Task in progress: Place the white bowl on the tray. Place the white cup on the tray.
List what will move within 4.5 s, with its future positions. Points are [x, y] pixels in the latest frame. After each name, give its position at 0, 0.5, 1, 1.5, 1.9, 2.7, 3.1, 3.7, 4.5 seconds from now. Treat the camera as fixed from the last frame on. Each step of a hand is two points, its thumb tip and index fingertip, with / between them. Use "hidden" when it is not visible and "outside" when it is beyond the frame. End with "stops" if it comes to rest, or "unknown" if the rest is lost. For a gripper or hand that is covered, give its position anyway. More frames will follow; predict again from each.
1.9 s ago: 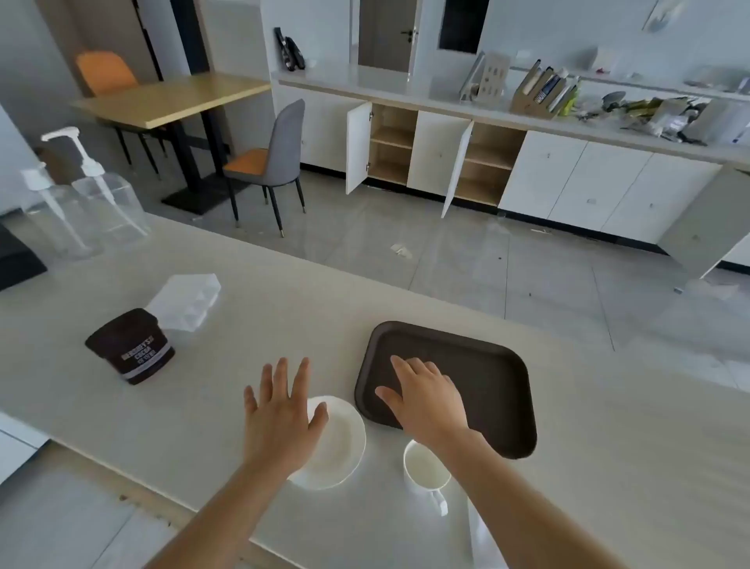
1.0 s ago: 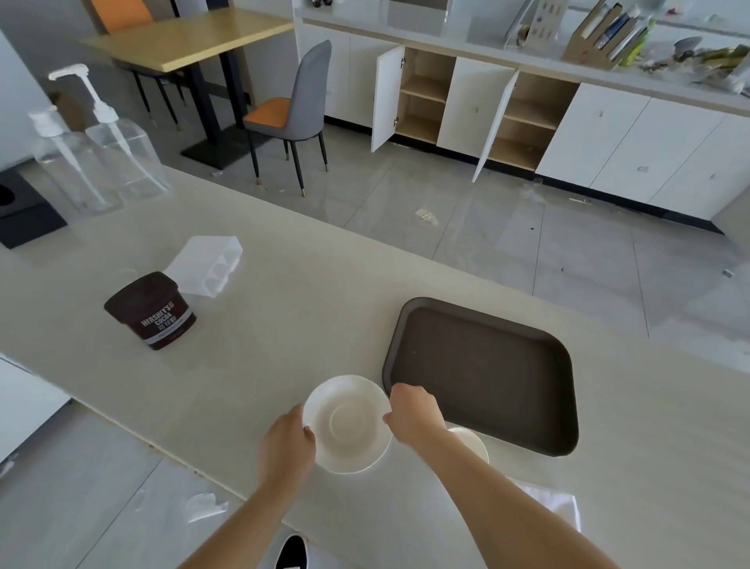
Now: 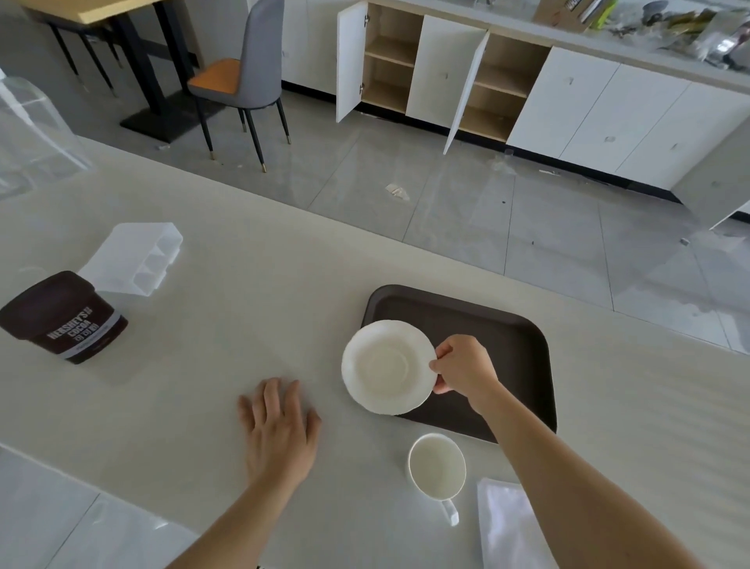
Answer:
white cup with handle: [436, 468] [436, 468] [436, 468] [436, 468] [436, 468] [455, 422] [465, 384] stops
right hand: [441, 366]/[435, 362] [441, 363]/[438, 359] [440, 362]/[437, 359] [457, 376]/[452, 379] [445, 501]/[481, 511] [487, 445]/[483, 434] [498, 395]/[491, 391] [498, 387]/[492, 382] [552, 486]/[558, 469]

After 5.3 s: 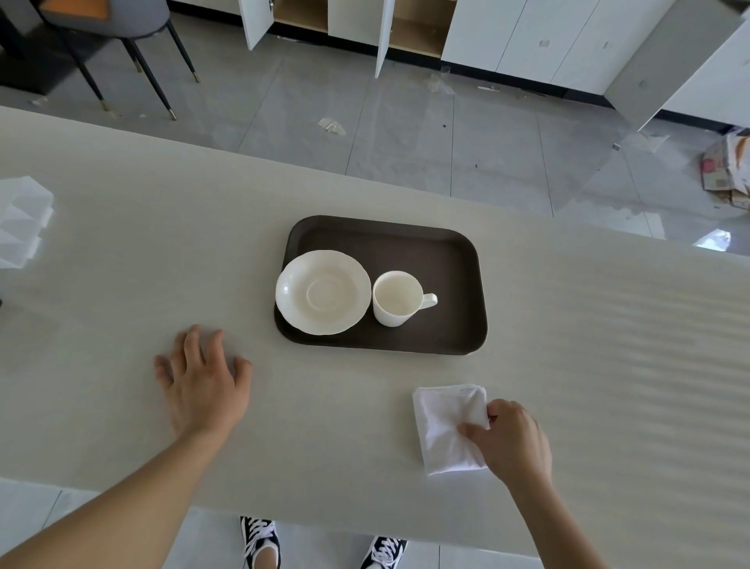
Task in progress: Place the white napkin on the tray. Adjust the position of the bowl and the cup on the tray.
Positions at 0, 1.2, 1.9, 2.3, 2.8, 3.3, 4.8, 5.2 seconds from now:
white shallow bowl: [323, 292] [323, 292] [323, 292] [323, 292] [323, 292] [322, 292] [326, 247] [325, 246]
folded white napkin: [452, 428] [470, 309] [467, 310] [461, 310] [446, 307] stops
right hand: [466, 425]/[481, 429] [478, 304]/[493, 296] [479, 315]/[500, 279] [470, 304]/[477, 281] [401, 245]/[405, 244] [349, 259]/[359, 260] [370, 239]/[366, 236] [370, 243]/[368, 239]

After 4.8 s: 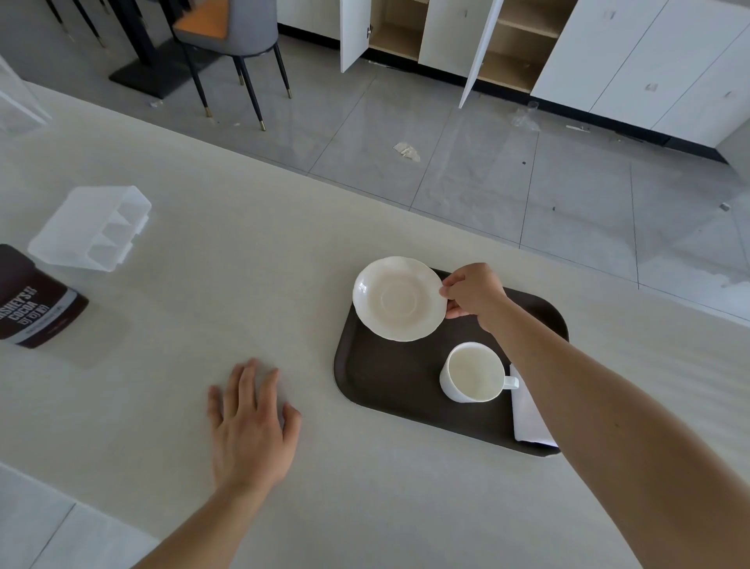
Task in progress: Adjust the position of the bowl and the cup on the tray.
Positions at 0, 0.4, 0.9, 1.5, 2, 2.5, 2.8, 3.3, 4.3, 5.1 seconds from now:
white cup with handle: [472, 373] [472, 373] [472, 373] [472, 373] [472, 372] [474, 357] [479, 334] [484, 313] [480, 309] [480, 308]
right hand: [447, 294]/[444, 291] [446, 298]/[445, 294] [443, 301]/[445, 299] [522, 329]/[503, 330] [500, 378]/[500, 379] [508, 366]/[503, 369] [512, 350]/[511, 352] [492, 337]/[499, 358] [463, 328]/[475, 336] [462, 333]/[475, 336]

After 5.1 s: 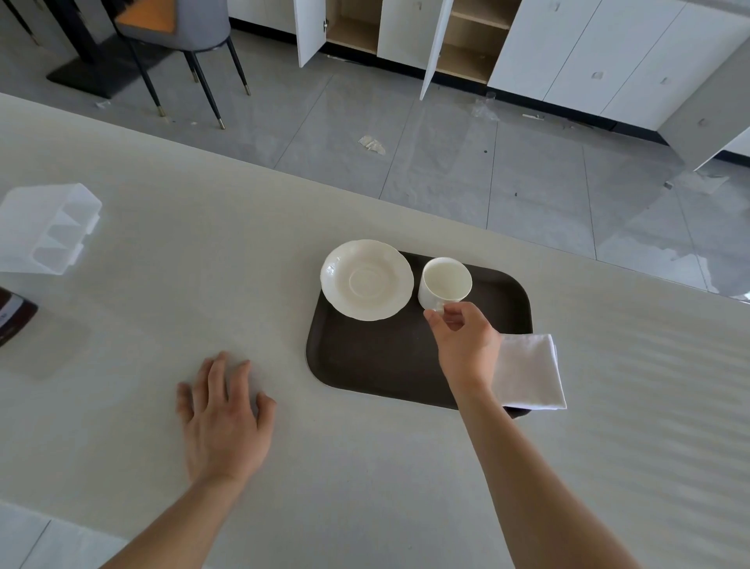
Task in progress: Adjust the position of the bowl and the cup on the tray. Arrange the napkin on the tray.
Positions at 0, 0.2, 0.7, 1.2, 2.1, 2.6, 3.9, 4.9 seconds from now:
folded white napkin: [525, 372] [525, 372] [525, 372] [525, 372] [566, 390] [565, 386] [520, 361] [518, 330]
left hand: [258, 399]/[240, 372] [256, 399]/[239, 372] [257, 400]/[239, 372] [257, 399]/[240, 373] [351, 401]/[348, 382] [498, 384]/[487, 372] [460, 381]/[468, 371] [462, 367]/[472, 365]
right hand: [430, 309]/[442, 312] [429, 309]/[441, 313] [431, 313]/[443, 313] [433, 314]/[443, 312] [561, 363]/[559, 359] [553, 375]/[568, 367] [510, 395]/[517, 365] [516, 360]/[520, 351]

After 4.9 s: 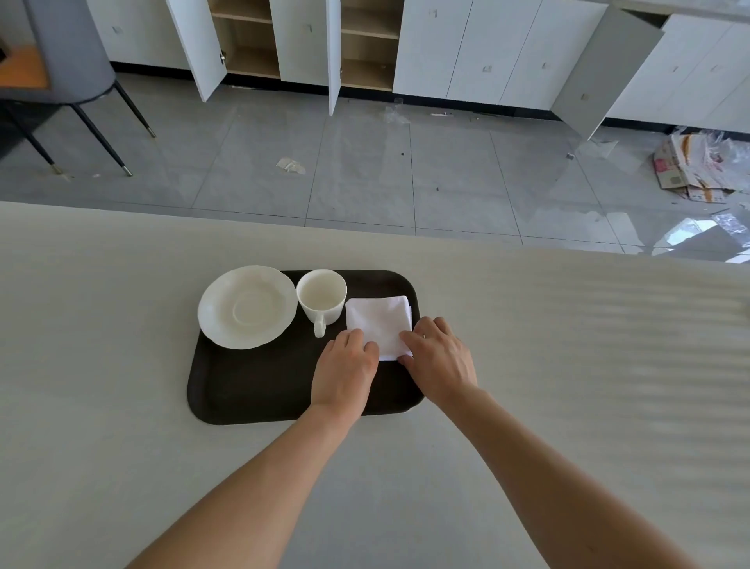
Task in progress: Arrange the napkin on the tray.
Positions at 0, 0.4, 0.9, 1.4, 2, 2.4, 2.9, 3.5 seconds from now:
folded white napkin: [379, 326] [379, 315] [378, 315] [377, 308] [373, 308] [373, 310] [375, 309] [374, 316]
left hand: [352, 372]/[361, 368] [357, 355]/[366, 350] [367, 382]/[376, 356] [370, 370]/[374, 342] [377, 362]/[376, 332] [376, 362]/[377, 332] [376, 366]/[377, 326] [344, 398]/[346, 359]
right hand: [404, 353]/[409, 342] [403, 342]/[410, 335] [405, 339]/[410, 335] [400, 331]/[406, 326] [383, 335]/[391, 285] [380, 337]/[393, 287] [390, 330]/[393, 292] [395, 342]/[399, 305]

